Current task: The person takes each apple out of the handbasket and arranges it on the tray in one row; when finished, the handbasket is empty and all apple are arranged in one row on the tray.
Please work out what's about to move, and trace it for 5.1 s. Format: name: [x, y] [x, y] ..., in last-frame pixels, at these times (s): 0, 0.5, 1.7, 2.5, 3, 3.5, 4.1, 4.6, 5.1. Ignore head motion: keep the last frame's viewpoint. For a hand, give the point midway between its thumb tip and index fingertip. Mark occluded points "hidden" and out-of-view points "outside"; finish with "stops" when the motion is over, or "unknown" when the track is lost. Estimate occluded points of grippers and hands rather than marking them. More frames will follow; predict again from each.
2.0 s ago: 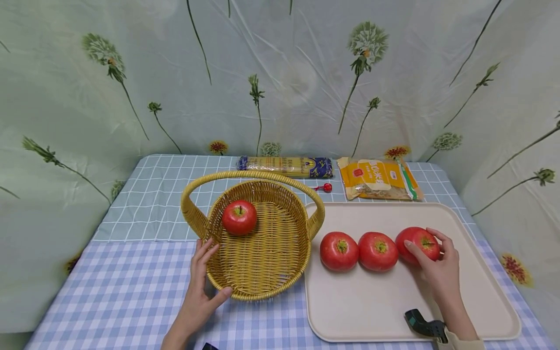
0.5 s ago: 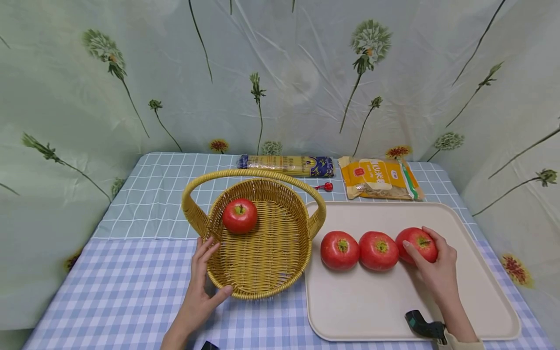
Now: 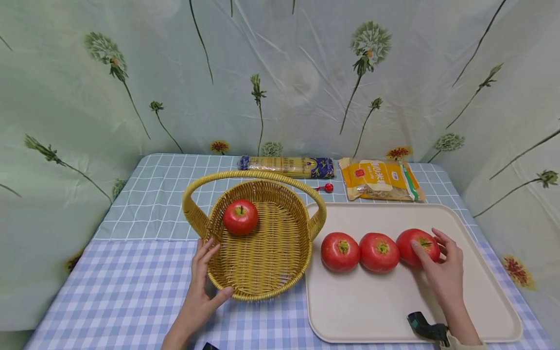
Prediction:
right hand: [426, 238] [425, 236] [316, 248] [246, 226] [232, 210] [229, 215] [227, 218] [228, 220] [231, 222]

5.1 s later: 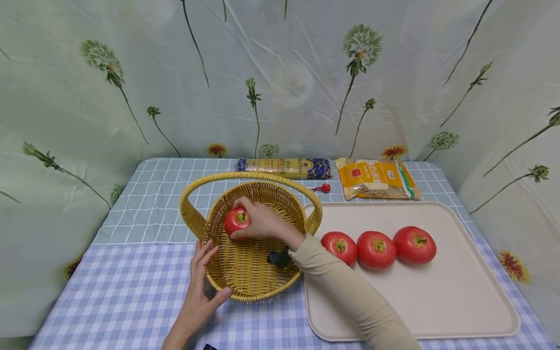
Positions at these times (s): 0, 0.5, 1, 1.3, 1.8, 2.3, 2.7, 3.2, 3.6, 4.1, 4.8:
red apple: [238, 223] [238, 224] [239, 215] [243, 215] [248, 225] [264, 243] [292, 254] [338, 245] [375, 233] [413, 221] [447, 217]
right hand: [229, 224] [230, 223] [231, 214] [233, 215] [238, 225] [255, 245] [283, 255] [336, 242] [377, 228] [417, 214] [455, 210]

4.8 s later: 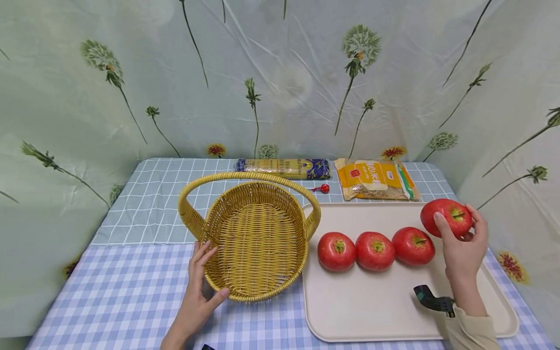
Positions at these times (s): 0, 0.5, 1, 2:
red apple: [445, 218] [447, 222] [449, 231] [451, 239]
right hand: [454, 210] [456, 217] [456, 224] [461, 231]

